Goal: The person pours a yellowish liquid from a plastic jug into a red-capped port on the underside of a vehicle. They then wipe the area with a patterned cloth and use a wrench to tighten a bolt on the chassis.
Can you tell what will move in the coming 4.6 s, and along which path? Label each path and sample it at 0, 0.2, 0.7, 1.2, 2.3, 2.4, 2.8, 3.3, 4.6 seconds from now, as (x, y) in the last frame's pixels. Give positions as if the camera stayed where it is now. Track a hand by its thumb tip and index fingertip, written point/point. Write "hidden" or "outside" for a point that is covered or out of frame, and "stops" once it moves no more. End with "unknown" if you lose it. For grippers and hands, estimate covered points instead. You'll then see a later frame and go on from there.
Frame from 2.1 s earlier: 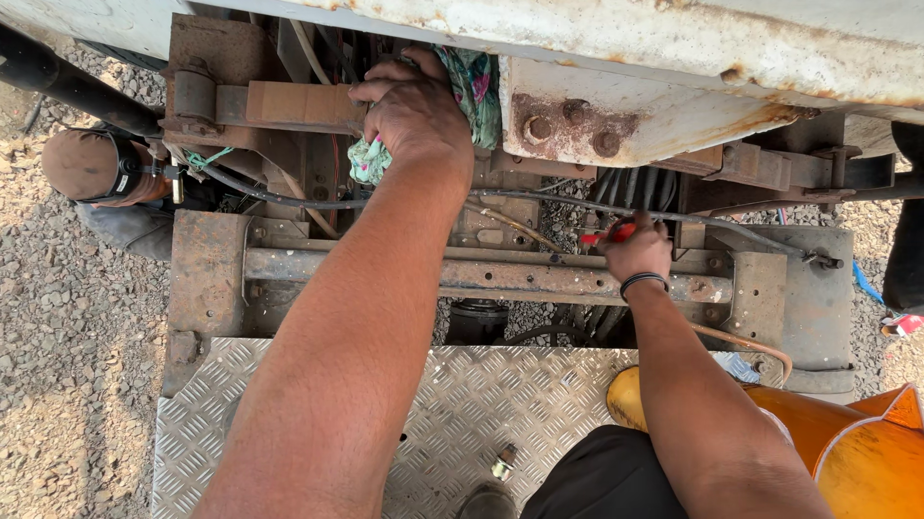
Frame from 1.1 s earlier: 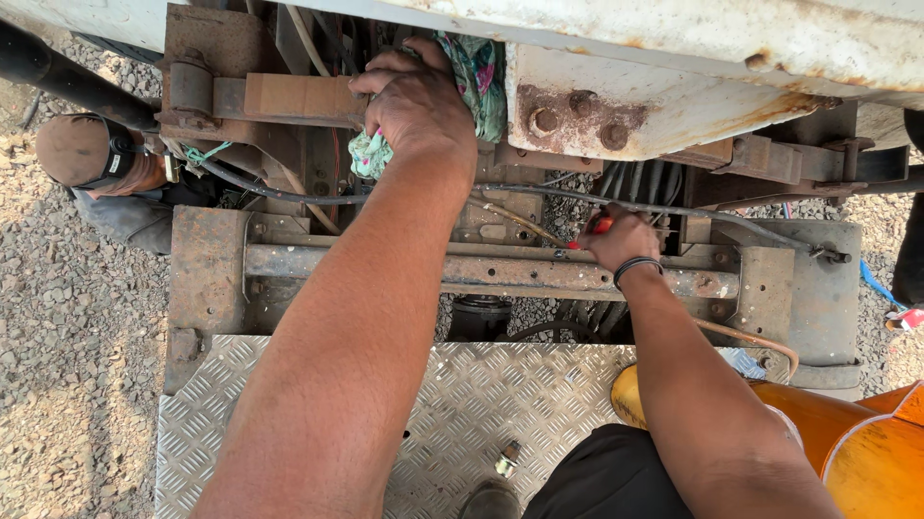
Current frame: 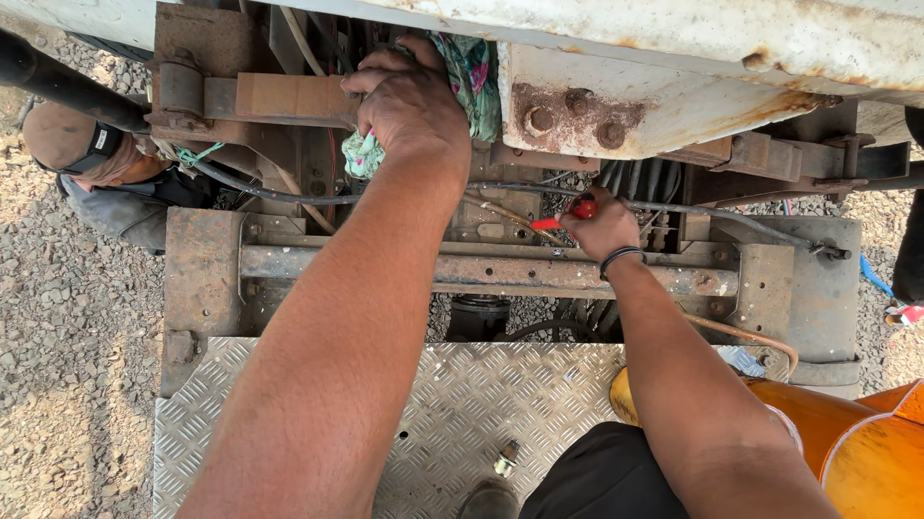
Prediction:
red plastic funnel: (575, 213) (553, 218) (531, 219) (543, 216) (622, 201) (607, 249) (689, 229) (844, 334) outside
green floral cloth: (469, 87) (469, 87) (470, 89) (469, 87) (469, 93) (473, 96) (480, 108) (494, 123) (440, 127)
left hand: (428, 108)/(392, 26) (428, 108)/(390, 27) (433, 113)/(391, 28) (431, 112)/(392, 29) (436, 118)/(395, 37) (432, 123)/(399, 36) (432, 126)/(406, 43) (464, 126)/(453, 48) (455, 135)/(436, 29)
right hand: (559, 219)/(592, 193) (541, 227)/(574, 196) (523, 232)/(558, 201) (536, 226)/(571, 198) (601, 218)/(646, 197) (599, 248)/(639, 223) (664, 230)/(694, 220) (824, 302)/(815, 293) (751, 484)/(806, 483)

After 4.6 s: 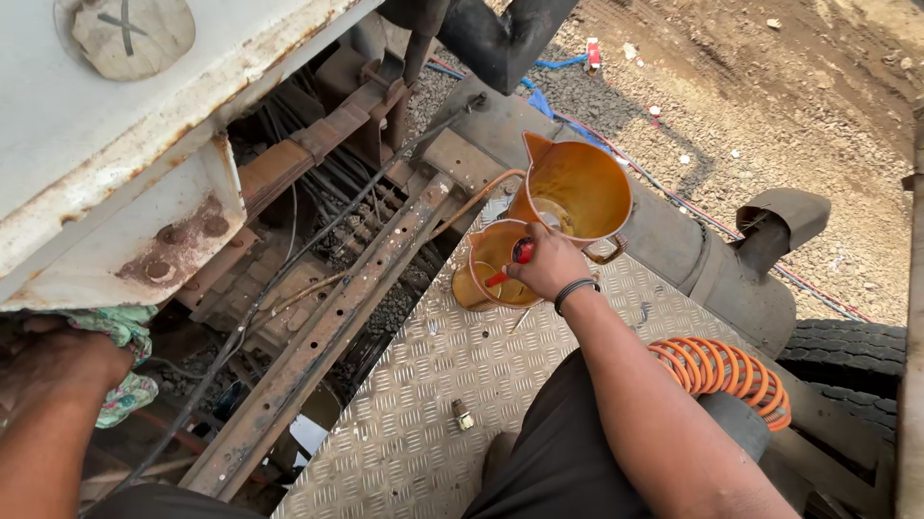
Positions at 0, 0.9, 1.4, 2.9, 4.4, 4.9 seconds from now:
red plastic funnel: (515, 258) (487, 246) stops
green floral cloth: (121, 353) (110, 293) (85, 318) (294, 479) (306, 438) (306, 438)
brownish hollow metal fitting: (459, 408) (404, 386) (349, 364) (324, 380) (304, 387) (293, 402)
shiny bolt with washer: (465, 422) (404, 409) (341, 395) hidden (324, 404) (298, 421)
left hand: (135, 345)/(28, 321) (136, 318)/(17, 290) (109, 340)/(40, 308) (351, 450)/(376, 417) (357, 407)/(326, 378) (340, 410)/(299, 395)
right hand: (508, 272)/(529, 234) (473, 399)/(482, 389) (365, 380)/(350, 369) (338, 403)/(325, 379) (315, 418)/(310, 379) (299, 444)/(325, 399)

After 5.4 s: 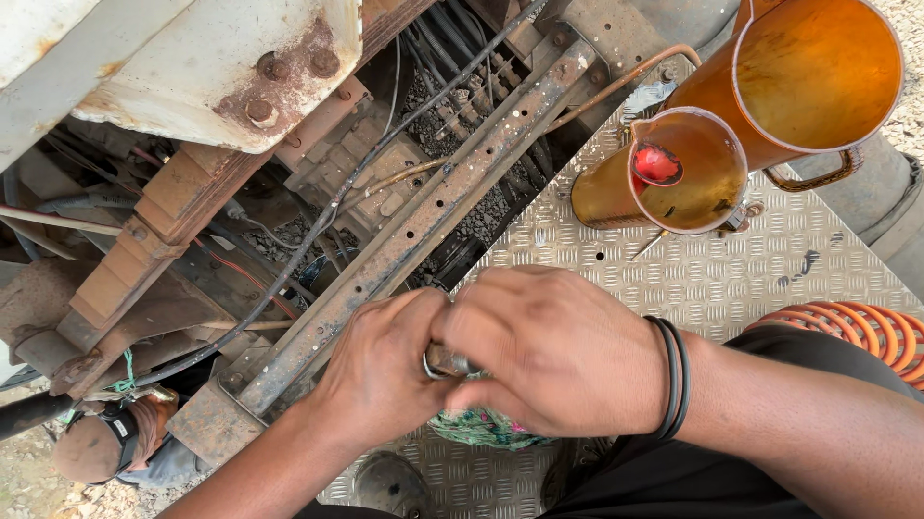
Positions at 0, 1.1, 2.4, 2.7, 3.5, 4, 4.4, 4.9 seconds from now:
brownish hollow metal fitting: (448, 360) (447, 317) (439, 313) (437, 305) (444, 303) (456, 295) (510, 279) (579, 275)
shiny bolt with washer: (429, 363) hidden (417, 323) (419, 320) (418, 321) (432, 310) (469, 330) (502, 348)
left hand: (465, 376)/(434, 329) (448, 338)/(414, 311) (427, 331)/(411, 301) (426, 328)/(410, 303) (449, 334)/(422, 304) (444, 333)/(426, 309) (519, 330)/(512, 310) (537, 355)/(533, 349)
right hand: (449, 418)/(465, 349) (439, 342)/(484, 325) (421, 335)/(454, 306) (437, 320)/(463, 306) (446, 322)/(467, 294) (476, 294)/(449, 280) (524, 255)/(486, 283) (584, 249)/(562, 269)

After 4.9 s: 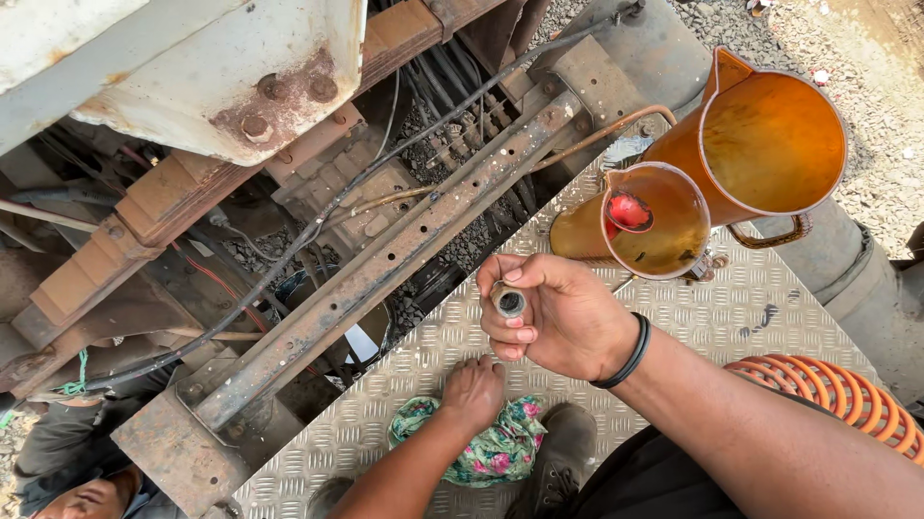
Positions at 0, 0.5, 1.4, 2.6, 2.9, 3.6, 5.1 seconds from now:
brownish hollow metal fitting: (508, 300) (487, 244) (405, 194) hidden hidden hidden hidden
shiny bolt with washer: (457, 370) (484, 387) stops
left hand: (492, 384)/(490, 377) (396, 247)/(398, 252) (231, 158)/(205, 151) (205, 139)/(199, 156) (203, 138)/(200, 155) (200, 138)/(194, 148) (202, 140)/(193, 150)
right hand: (515, 277)/(494, 293) (502, 229)/(485, 235) (403, 204)/(404, 191) (411, 219)/(411, 204) (405, 220)/(411, 204) (398, 218)/(416, 200) (398, 218)/(412, 203)

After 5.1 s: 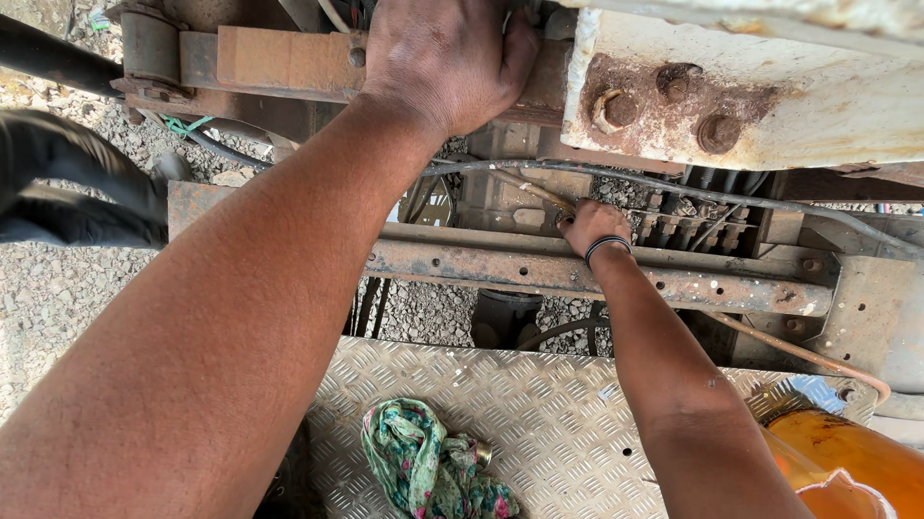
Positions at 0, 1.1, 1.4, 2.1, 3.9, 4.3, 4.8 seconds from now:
right hand: (558, 223)/(583, 220) (559, 220)/(591, 217) (560, 217)/(589, 220) (558, 214)/(587, 221) (564, 209)/(583, 222) (568, 205)/(583, 222) (561, 209)/(589, 214)

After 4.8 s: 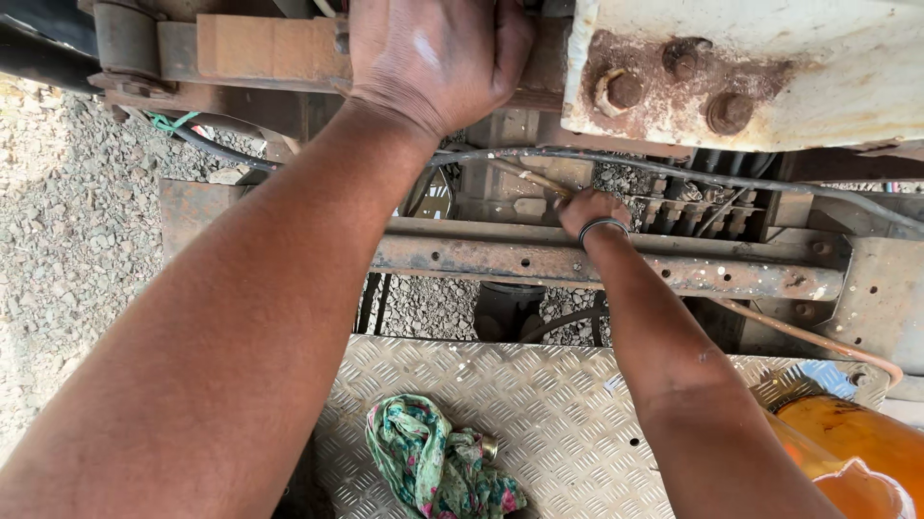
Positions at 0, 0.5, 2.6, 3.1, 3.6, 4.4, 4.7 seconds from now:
silver open-end wrench: hidden hidden hidden (583, 209) (596, 200) (594, 224) (604, 222)
right hand: (558, 199)/(587, 204) (553, 212)/(581, 207) (280, 370)/(263, 366) (598, 210)/(612, 211) (615, 188)/(627, 192) (607, 224)/(619, 231) (633, 226)/(633, 223)

